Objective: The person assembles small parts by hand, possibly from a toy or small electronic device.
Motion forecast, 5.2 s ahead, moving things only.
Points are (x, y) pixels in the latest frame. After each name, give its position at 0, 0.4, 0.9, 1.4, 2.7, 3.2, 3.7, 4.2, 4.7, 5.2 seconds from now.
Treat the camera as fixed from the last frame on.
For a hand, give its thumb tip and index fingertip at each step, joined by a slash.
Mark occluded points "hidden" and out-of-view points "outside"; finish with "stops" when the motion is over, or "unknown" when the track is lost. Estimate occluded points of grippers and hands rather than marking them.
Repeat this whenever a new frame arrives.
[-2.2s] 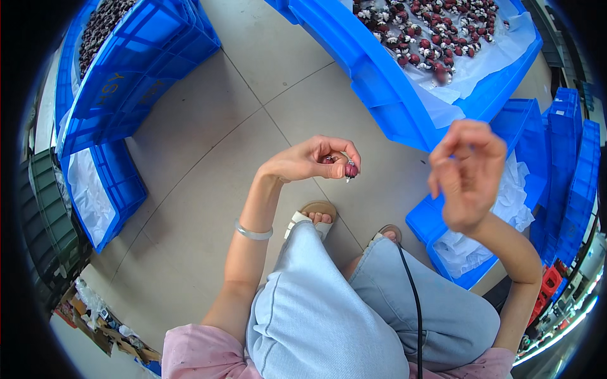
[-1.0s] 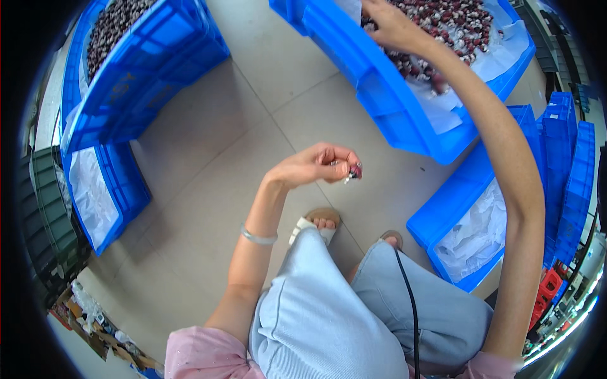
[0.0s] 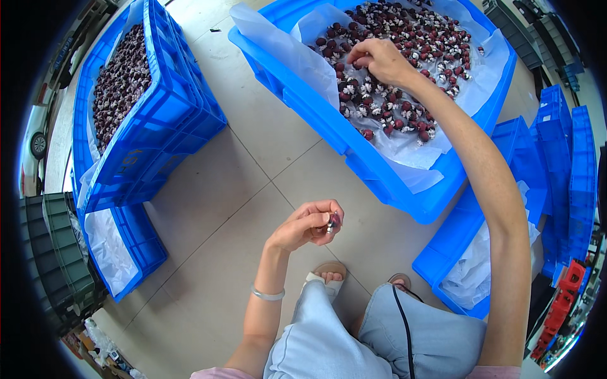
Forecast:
bunch of small maroon and white figurines: (331, 223) (309, 219) (328, 213) (334, 222) (328, 216) (301, 226) (296, 231) (289, 218) (324, 221) (312, 216)
small maroon and white figurine: (358, 63) (361, 134) (348, 201) (345, 196) (335, 206) hidden hidden hidden hidden hidden
small maroon and white figurine: hidden hidden hidden hidden hidden hidden (338, 27) (352, 32) (353, 215) (336, 204)
left hand: (329, 215)/(335, 225) (304, 198)/(324, 208) (342, 205)/(353, 202) (337, 198)/(349, 202) (323, 203)/(342, 206) (296, 190)/(298, 223) (299, 202)/(312, 212) (310, 209)/(324, 209) (349, 214)/(364, 204) (335, 207)/(347, 190)
right hand: (358, 63)/(348, 57) (369, 118)/(350, 119) (358, 175)/(335, 174) (363, 118)/(346, 94) (377, 44)/(361, 34) (347, 54)/(341, 37) (350, 25)/(333, 19) (366, 47)/(353, 24) (370, 208)/(338, 186) (405, 130)/(395, 114)

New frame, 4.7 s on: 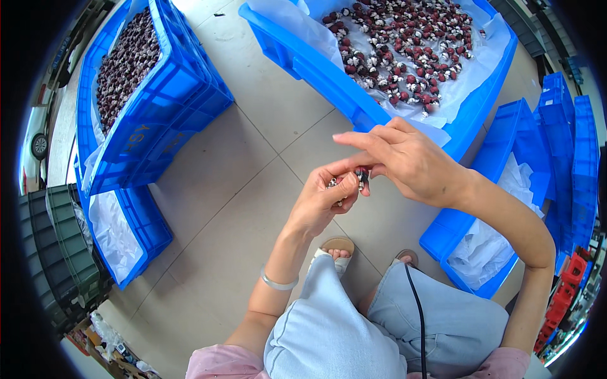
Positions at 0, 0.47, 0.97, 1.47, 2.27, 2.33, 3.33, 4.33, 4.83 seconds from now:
bunch of small maroon and white figurines: (334, 184) (321, 181) (329, 183) (344, 198) (349, 202) (348, 202) (341, 184) (338, 185) (374, 63)
small maroon and white figurine: (362, 177) (345, 169) (354, 172) (364, 179) (370, 186) (369, 186) (368, 176) (365, 179) (407, 54)
left hand: (359, 175)/(373, 168) (344, 170)/(355, 155) (352, 172)/(363, 159) (357, 175)/(377, 173) (365, 184)/(383, 180) (364, 183)/(383, 180) (365, 178)/(364, 167) (363, 180)/(364, 168) (406, 54)/(407, 52)
right hand: (379, 170)/(348, 145) (410, 99)/(400, 85) (402, 122)/(393, 108) stops

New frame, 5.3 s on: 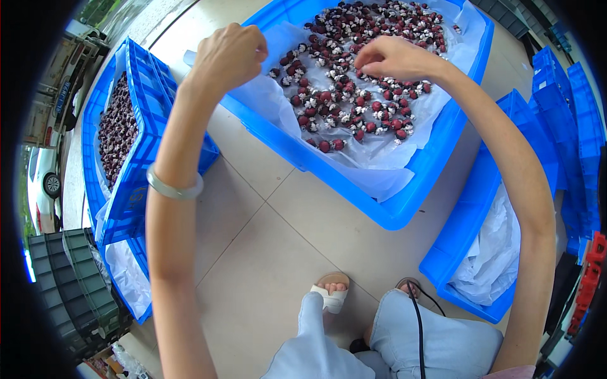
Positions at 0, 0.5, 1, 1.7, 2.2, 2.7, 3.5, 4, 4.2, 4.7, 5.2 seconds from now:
bunch of small maroon and white figurines: hidden hidden hidden (278, 243) (317, 256) (324, 253) stops
small maroon and white figurine: hidden hidden (297, 62) (315, 247) (339, 255) (347, 252) (350, 247) stops
white paper crate liner: (337, 135) (334, 143) (320, 135) (367, 136) stops
left hand: (250, 51)/(259, 49) (235, 82)/(239, 75) (230, 43)/(239, 36) (297, 233)/(314, 226) (335, 254)/(343, 252) (343, 250)/(350, 248) (345, 246)/(354, 243) (343, 245)/(353, 245) stops
right hand: (365, 69)/(358, 64) (264, 121)/(242, 120) (313, 65)/(301, 58) (332, 239)/(310, 223) (348, 258)/(330, 245) (355, 249)/(341, 247) (357, 248)/(353, 242) (352, 256)/(352, 241) (352, 255)/(343, 239) (355, 240)/(347, 236) (357, 236)/(351, 239)

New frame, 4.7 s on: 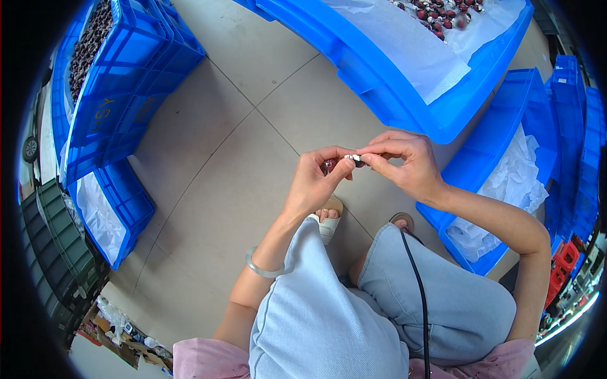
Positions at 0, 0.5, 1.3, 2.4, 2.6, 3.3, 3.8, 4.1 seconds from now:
bunch of small maroon and white figurines: (329, 167) (332, 168) (335, 168) (328, 176) (312, 175) (293, 160) (294, 155) (278, 147)
small maroon and white figurine: (356, 160) (359, 160) (363, 162) (362, 173) (401, 172) hidden hidden hidden
left hand: (353, 159)/(358, 161) (356, 156)/(361, 163) (360, 158)/(361, 165) (351, 172)/(357, 171) (344, 177)/(356, 173) (319, 154)/(332, 150) (319, 147)/(332, 146) (301, 138)/(314, 130)
right hand: (371, 156)/(361, 150) (371, 153)/(363, 155) (370, 155)/(363, 156) (364, 188)/(360, 165) (410, 180)/(415, 146) outside outside outside

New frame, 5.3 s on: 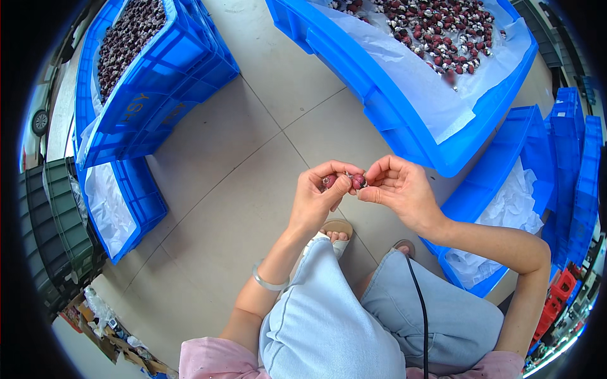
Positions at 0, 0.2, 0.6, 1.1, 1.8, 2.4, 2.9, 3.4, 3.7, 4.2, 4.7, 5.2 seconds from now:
bunch of small maroon and white figurines: (329, 181) (328, 181) (330, 182) (333, 181) (335, 181) (338, 185) (340, 187) (337, 185) (337, 186) (313, 175) (312, 175) (305, 182)
small maroon and white figurine: (357, 181) (356, 182) (357, 182) (361, 181) (361, 181) (362, 184) (363, 185) (362, 185) (360, 184) (333, 173) (320, 176) hidden
left hand: (351, 176)/(359, 173) (350, 176)/(356, 174) (351, 173)/(359, 175) (356, 180)/(363, 173) (359, 176)/(364, 171) (355, 174)/(365, 182) (355, 176)/(370, 181) (363, 186)/(365, 178) (357, 183)/(364, 179) (332, 170)/(340, 168) (309, 162)/(328, 169) (302, 151)/(321, 165)
right hand: (362, 192)/(368, 179) (361, 191)/(366, 177) (362, 192)/(366, 180) (364, 190)/(369, 179) (363, 192)/(367, 180) (361, 193)/(365, 187) (360, 195)/(368, 189) (357, 193)/(373, 181) (356, 192)/(371, 178) (358, 228)/(365, 194) (466, 19)/(464, 15) (435, 22)/(434, 10)

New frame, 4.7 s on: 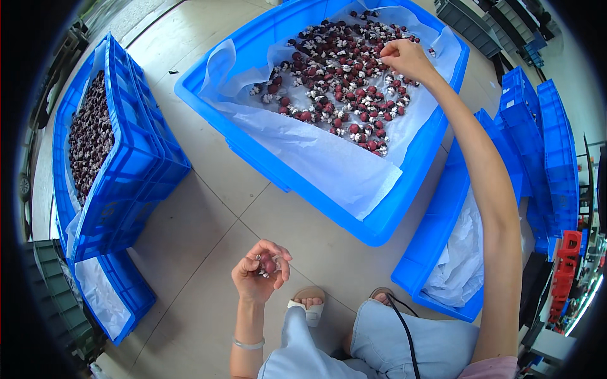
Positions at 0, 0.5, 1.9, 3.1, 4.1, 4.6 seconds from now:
bunch of small maroon and white figurines: (262, 266) (260, 270) (268, 272) (280, 267) (273, 270) (273, 263)
small maroon and white figurine: hidden (355, 63) (307, 293) (304, 261) (299, 300) hidden
left hand: (256, 256)/(275, 257) (252, 244)/(270, 252) (281, 263)/(289, 260) (299, 261)/(306, 250) (289, 263)/(299, 253) (288, 251)/(297, 247)
right hand: (383, 60)/(381, 55) (357, 71)/(354, 59) (317, 290)/(297, 242) (310, 265)/(309, 271) (310, 306)/(314, 301) (337, 61)/(335, 50)

